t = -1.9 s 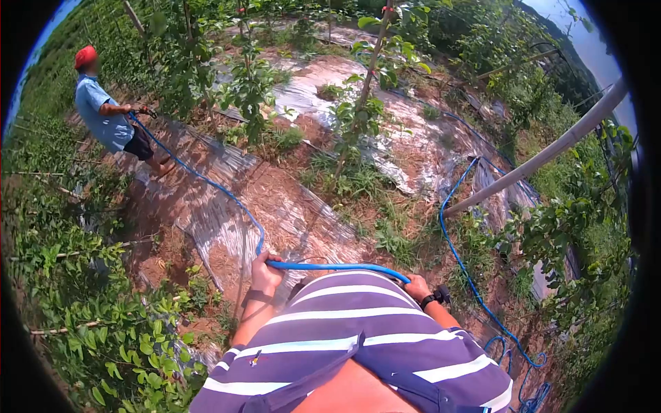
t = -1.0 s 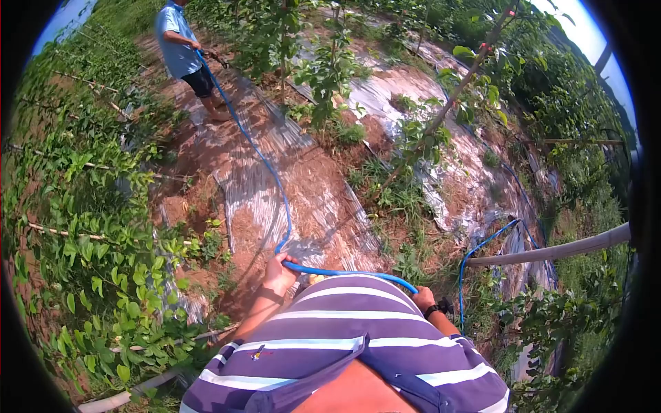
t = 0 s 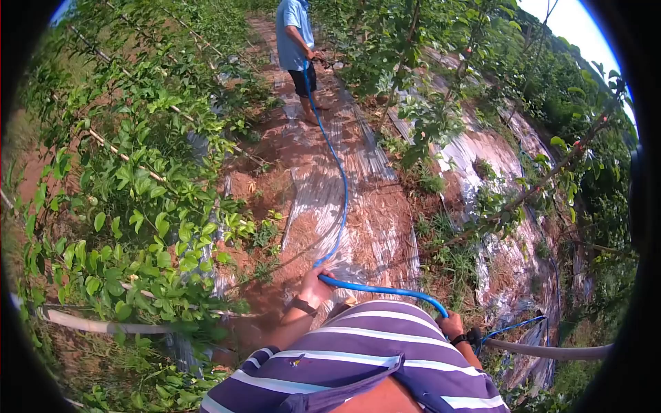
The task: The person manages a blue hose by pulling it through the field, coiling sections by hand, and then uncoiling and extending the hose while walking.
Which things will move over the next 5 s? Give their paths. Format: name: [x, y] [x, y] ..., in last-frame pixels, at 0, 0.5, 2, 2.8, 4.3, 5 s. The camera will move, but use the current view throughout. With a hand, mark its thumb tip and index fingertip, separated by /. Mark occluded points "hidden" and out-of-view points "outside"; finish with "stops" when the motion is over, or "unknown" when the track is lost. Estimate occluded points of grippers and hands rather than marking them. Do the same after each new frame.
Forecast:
blue hose: [382, 290] [375, 298] [334, 135] [336, 99] [310, 88] [314, 82]
left hand: [322, 267]/[323, 272] [316, 272]/[316, 276] [283, 115]/[286, 116] [314, 60]/[314, 63] [293, 53]/[293, 53] [288, 69]/[286, 70]
right hand: [440, 319]/[440, 319] [430, 319]/[434, 319] [388, 152]/[390, 153] [354, 138]/[357, 137] [336, 136]/[339, 137] [342, 101]/[346, 104]

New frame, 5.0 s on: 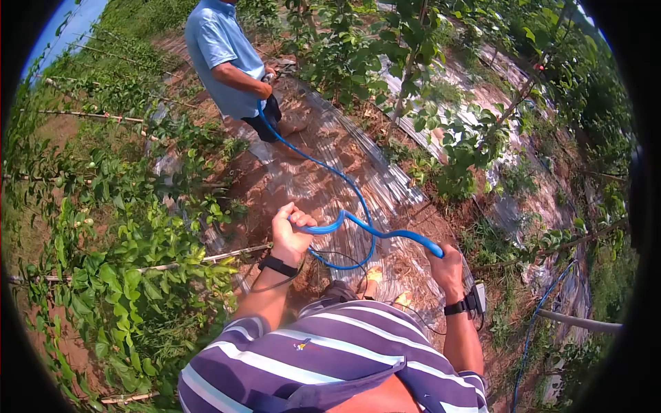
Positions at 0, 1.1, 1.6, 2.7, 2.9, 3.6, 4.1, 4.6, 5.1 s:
blue hose: [364, 225] [380, 260] [373, 260] [381, 277] [374, 280] [356, 268] [351, 267] [355, 276] [356, 277]
left hand: [290, 202]/[291, 210] [332, 204]/[331, 213] [326, 208]/[323, 218] [315, 261]/[315, 270] [312, 268]/[312, 277] [289, 253]/[289, 261] [288, 247]/[287, 254] [290, 258]/[290, 266] [290, 265]/[290, 274]
right hand: [429, 251]/[434, 252] [431, 328]/[437, 328] [426, 323]/[432, 321] [453, 309]/[458, 307] [454, 306]/[458, 304] [446, 298]/[451, 296] [438, 303]/[444, 301] stops

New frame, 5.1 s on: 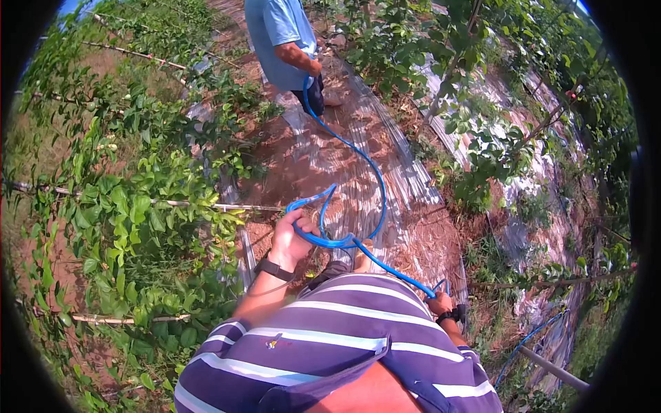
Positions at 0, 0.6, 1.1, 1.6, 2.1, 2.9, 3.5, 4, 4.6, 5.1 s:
blue hose: [357, 244] [357, 240] [348, 227] [340, 190] [313, 90] [351, 98] [329, 109] [323, 96] [326, 102] [330, 105]
left hand: [299, 209]/[297, 216] [303, 205]/[302, 213] [289, 181]/[289, 187] [266, 144]/[265, 149] [193, 21]/[201, 18] [308, 42]/[305, 44] [297, 58]/[295, 59] [288, 59]/[286, 59] [301, 59]/[300, 59] [304, 60]/[302, 60]
right hand: [426, 299]/[433, 299] [428, 298]/[435, 297] [431, 291]/[437, 291] [437, 269]/[443, 271] [429, 218]/[435, 220] [421, 192]/[427, 194] [403, 192]/[410, 196] [384, 178]/[391, 182] [368, 189]/[376, 193] [367, 195]/[374, 198]

